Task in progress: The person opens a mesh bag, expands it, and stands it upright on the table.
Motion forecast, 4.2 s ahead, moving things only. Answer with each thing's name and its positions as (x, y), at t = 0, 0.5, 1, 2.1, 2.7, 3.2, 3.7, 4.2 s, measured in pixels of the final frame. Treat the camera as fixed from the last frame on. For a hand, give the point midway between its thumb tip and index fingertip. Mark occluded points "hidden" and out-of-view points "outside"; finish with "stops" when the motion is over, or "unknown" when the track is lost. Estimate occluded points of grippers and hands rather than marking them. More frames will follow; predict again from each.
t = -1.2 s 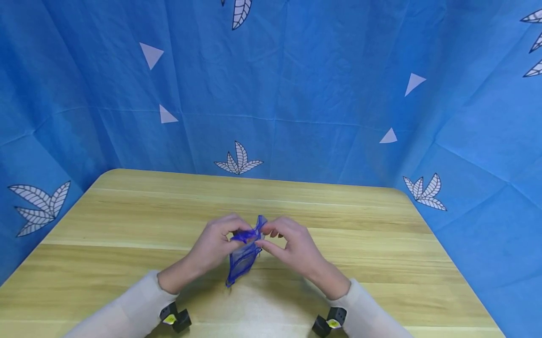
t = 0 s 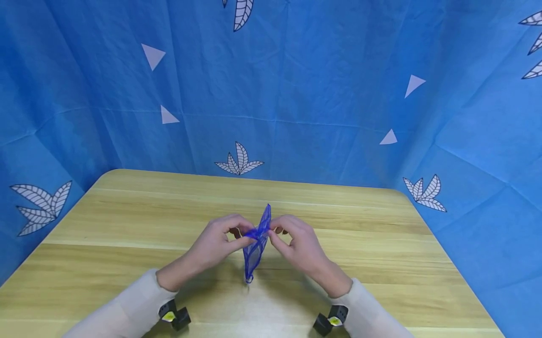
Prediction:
blue mesh drawstring bag: (256, 244) (257, 243) (264, 252) (259, 240) (257, 234) (259, 240) (257, 235) (260, 243)
left hand: (258, 235) (257, 229) (261, 241) (251, 230) (249, 224) (254, 229) (251, 227) (256, 234)
right hand: (270, 231) (271, 230) (263, 240) (275, 228) (274, 228) (271, 227) (270, 226) (264, 234)

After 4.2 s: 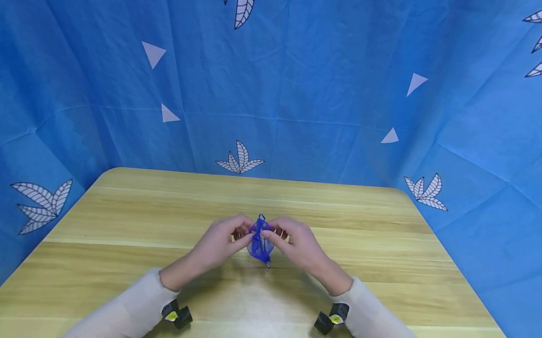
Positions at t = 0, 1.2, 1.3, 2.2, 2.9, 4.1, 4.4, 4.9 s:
blue mesh drawstring bag: (261, 241) (258, 245) (259, 245) (261, 248) (262, 240) (257, 230) (256, 231) (258, 244)

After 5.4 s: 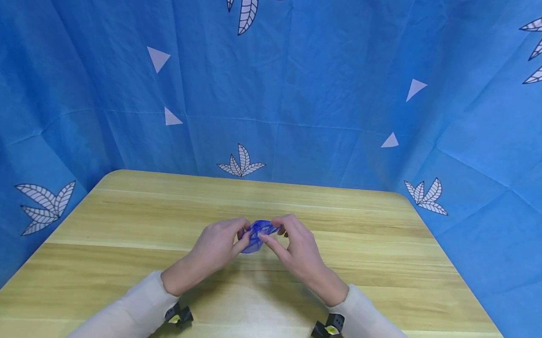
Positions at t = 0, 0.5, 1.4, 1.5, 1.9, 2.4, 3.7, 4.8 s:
blue mesh drawstring bag: (258, 236) (258, 238) (261, 242) (261, 241) (254, 251) (254, 251) (258, 253) (260, 254)
left hand: (252, 232) (252, 233) (257, 243) (258, 243) (258, 239) (255, 235) (261, 242) (261, 245)
right hand: (269, 231) (269, 231) (276, 230) (275, 231) (264, 240) (264, 241) (268, 243) (269, 236)

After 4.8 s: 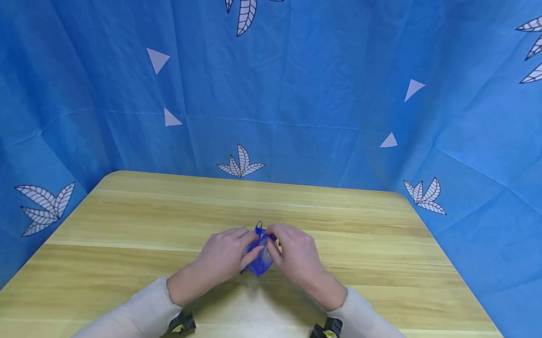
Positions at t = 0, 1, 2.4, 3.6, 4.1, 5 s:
blue mesh drawstring bag: (260, 253) (260, 243) (262, 227) (263, 231) (264, 245) (269, 250)
left hand: (261, 244) (262, 242) (255, 235) (255, 235) (259, 234) (264, 232)

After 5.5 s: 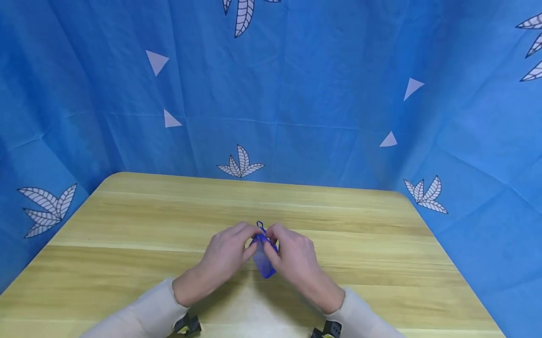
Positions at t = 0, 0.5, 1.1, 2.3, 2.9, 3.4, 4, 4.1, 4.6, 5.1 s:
blue mesh drawstring bag: (265, 255) (265, 249) (261, 247) (261, 249) (264, 240) (261, 245) stops

